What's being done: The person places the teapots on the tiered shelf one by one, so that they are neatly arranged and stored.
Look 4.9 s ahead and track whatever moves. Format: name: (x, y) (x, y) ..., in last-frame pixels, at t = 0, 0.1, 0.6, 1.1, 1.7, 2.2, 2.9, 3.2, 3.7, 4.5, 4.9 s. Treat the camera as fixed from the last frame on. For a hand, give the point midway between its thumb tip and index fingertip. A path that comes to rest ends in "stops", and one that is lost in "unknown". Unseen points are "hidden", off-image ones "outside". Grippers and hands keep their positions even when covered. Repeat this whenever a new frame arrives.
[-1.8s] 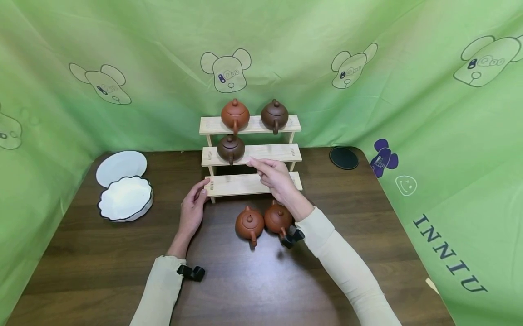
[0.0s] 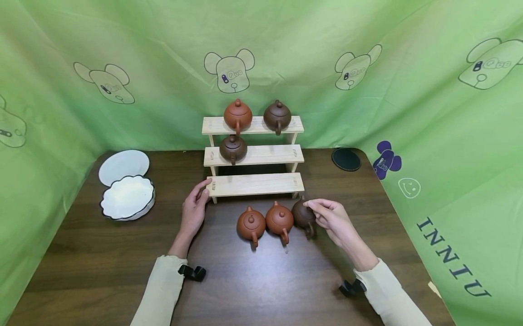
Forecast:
dark brown clay teapot: (303, 214) (303, 214) (303, 214) (303, 214) (305, 214) (305, 214) (309, 210) (312, 202) (306, 191) (289, 166) (284, 159)
right hand: (312, 205) (315, 208) (321, 225) (320, 232) (309, 233) (309, 232) (312, 226) (315, 219) (310, 205) (292, 181) (283, 171)

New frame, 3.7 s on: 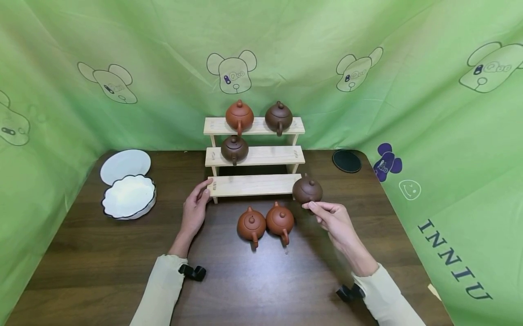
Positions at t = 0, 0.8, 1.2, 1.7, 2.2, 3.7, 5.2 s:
dark brown clay teapot: (307, 191) (290, 167) (285, 159) (283, 153) stops
right hand: (311, 206) (292, 181) (284, 172) (282, 163) (283, 159) (297, 169) (300, 226)

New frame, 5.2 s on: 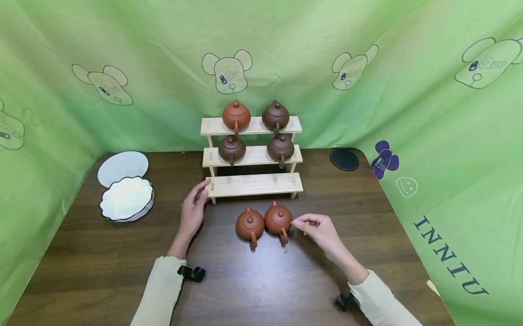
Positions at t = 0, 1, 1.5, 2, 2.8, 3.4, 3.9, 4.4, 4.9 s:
red clay teapot: (278, 219) (278, 220) (279, 219) (279, 214) (272, 200) (256, 190) (247, 186) (239, 182) (234, 180)
right hand: (298, 225) (285, 242) (284, 242) (286, 238) (273, 220) (256, 209) (247, 203) (237, 199) (232, 198)

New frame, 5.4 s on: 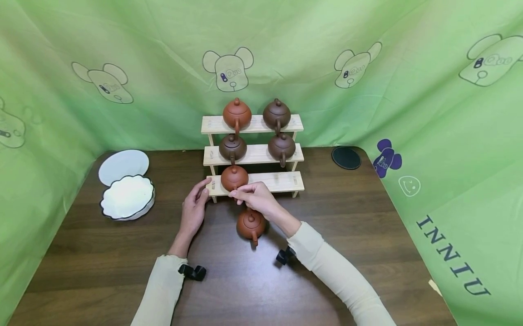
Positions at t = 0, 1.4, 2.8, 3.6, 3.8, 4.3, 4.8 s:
red clay teapot: (251, 224) (251, 224) (251, 224) (252, 223) (252, 224) (256, 220) (266, 206)
right hand: (232, 196) (254, 213) (261, 247) (257, 244) (257, 244) (262, 240) (273, 225)

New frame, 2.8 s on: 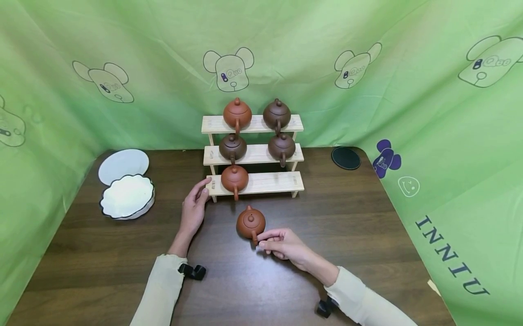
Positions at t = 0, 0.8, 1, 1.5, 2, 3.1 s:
red clay teapot: (251, 224) (252, 223) (252, 224) (256, 220) (266, 206) (275, 182)
right hand: (260, 246) (256, 244) (256, 244) (262, 239) (272, 225) (279, 196)

